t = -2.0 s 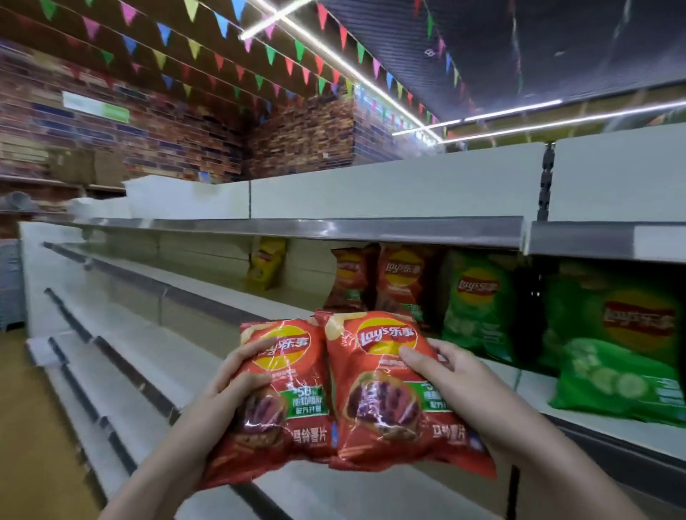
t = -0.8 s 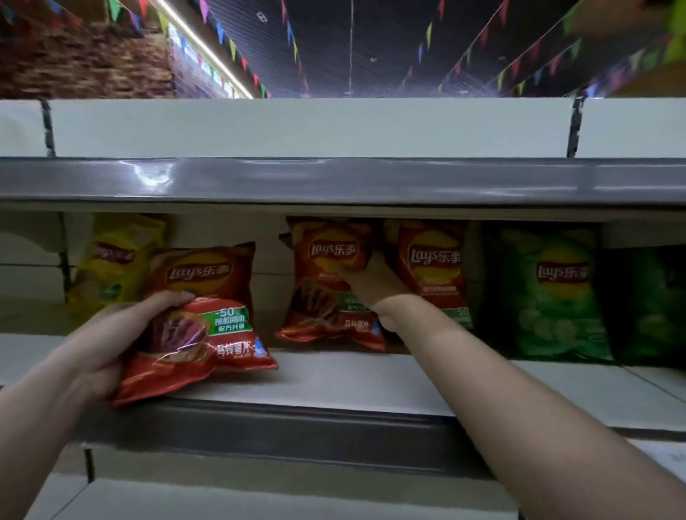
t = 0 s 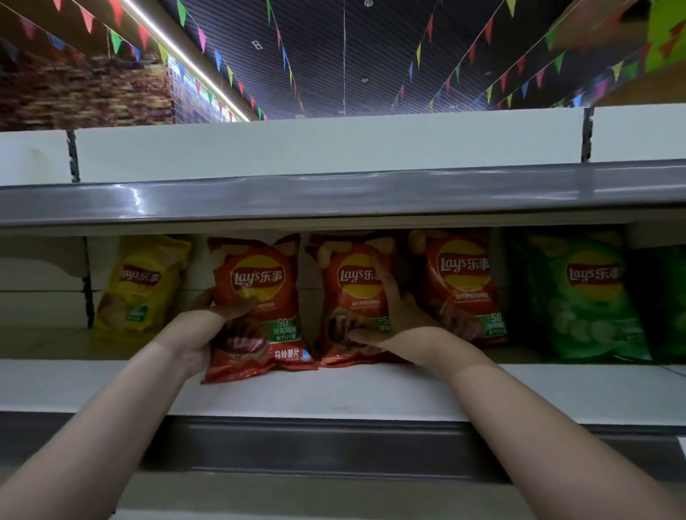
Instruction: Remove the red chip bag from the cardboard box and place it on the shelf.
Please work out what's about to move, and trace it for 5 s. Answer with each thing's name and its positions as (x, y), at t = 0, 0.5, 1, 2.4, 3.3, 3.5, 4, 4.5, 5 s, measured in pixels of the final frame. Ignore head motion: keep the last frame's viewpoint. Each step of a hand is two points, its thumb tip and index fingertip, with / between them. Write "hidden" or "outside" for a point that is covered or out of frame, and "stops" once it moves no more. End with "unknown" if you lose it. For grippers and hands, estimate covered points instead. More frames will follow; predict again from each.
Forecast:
small red Lay's chip bag: (257, 308) (281, 291) (278, 272) stops
left hand: (266, 302)/(252, 295) (295, 288)/(287, 279) (424, 259)/(427, 277) unknown
right hand: (347, 334)/(375, 261) (348, 329)/(372, 259) (438, 307)/(438, 292) unknown

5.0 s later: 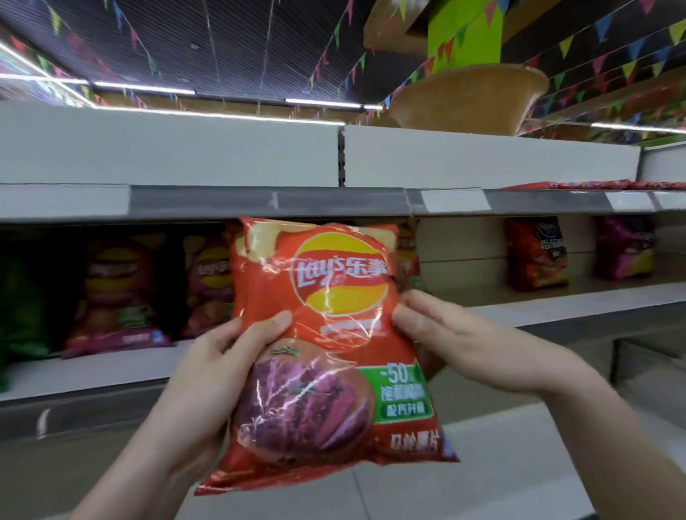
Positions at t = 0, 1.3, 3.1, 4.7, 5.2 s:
large red Lay's chip bag: (327, 348) (248, 376) hidden hidden hidden
large red Lay's chip bag: (406, 257) (469, 297) hidden outside outside
left hand: (308, 329)/(315, 338) (192, 358)/(205, 363) unknown
right hand: (385, 309)/(372, 320) (450, 278)/(447, 286) unknown

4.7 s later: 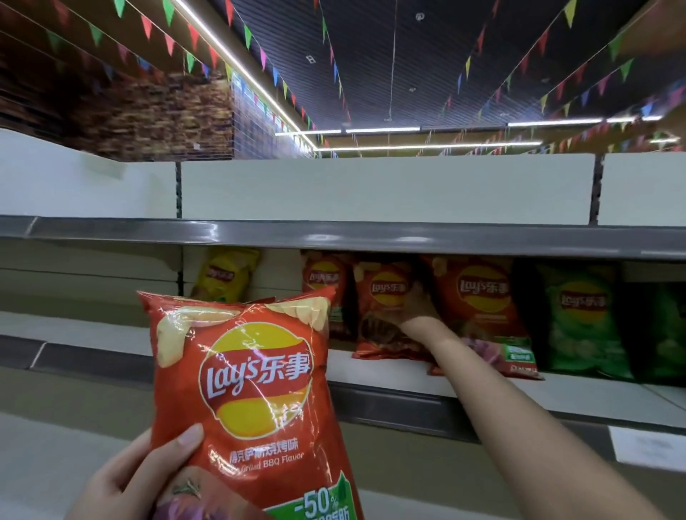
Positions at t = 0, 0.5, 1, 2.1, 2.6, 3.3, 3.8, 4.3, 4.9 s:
small red Lay's chip bag: hidden (347, 304) (326, 298) (315, 294) (317, 295) (318, 296) (310, 298) stops
small red Lay's chip bag: (325, 281) (325, 281) (325, 281) (325, 281) (325, 281) (325, 281) (325, 281) (325, 281) (267, 292)
large red Lay's chip bag: hidden hidden (245, 390) (250, 355) (338, 334) (389, 310) (386, 311) stops

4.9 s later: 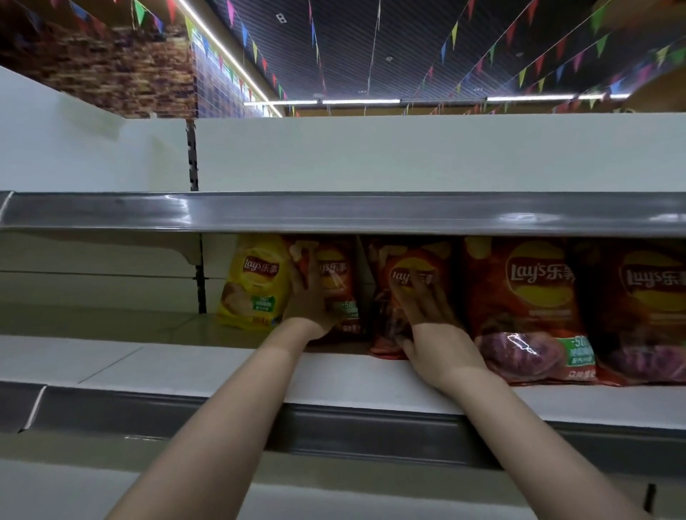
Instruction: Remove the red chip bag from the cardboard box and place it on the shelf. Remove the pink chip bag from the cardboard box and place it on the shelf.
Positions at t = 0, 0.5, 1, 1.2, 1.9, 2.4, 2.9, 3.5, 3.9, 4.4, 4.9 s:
small red Lay's chip bag: (409, 295) (413, 295) (489, 320) hidden hidden hidden hidden hidden hidden hidden hidden
small red Lay's chip bag: (327, 287) (329, 285) (446, 325) hidden hidden hidden hidden hidden hidden hidden hidden
left hand: (349, 306)/(311, 248) (365, 301)/(331, 262) outside outside unknown
right hand: (400, 326)/(404, 298) (396, 334)/(414, 321) outside outside unknown

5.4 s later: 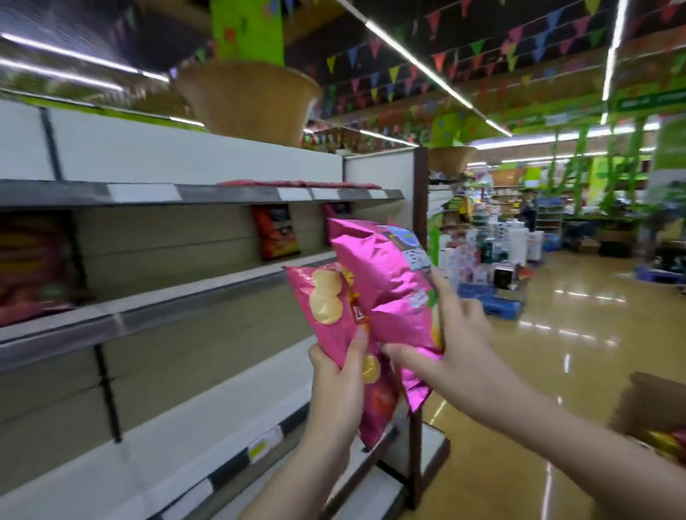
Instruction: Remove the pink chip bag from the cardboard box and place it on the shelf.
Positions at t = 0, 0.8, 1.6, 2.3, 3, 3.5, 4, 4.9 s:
pink Lay's chip bag: (345, 343) outside (255, 288) (306, 247) (299, 247) (294, 246) (290, 241) (120, 299)
shiny magenta chip bag: (394, 300) outside (308, 275) (347, 235) (318, 230) (314, 227) (325, 224) hidden
left hand: (370, 323)/(350, 324) outside (255, 273)/(257, 285) (301, 236)/(311, 242) unknown
right hand: (381, 343)/(425, 260) outside/(98, 313) (292, 281)/(329, 251) (339, 236)/(359, 211) (313, 234)/(330, 212) (304, 236)/(321, 212) (306, 214)/(302, 215) (148, 255)/(110, 245)

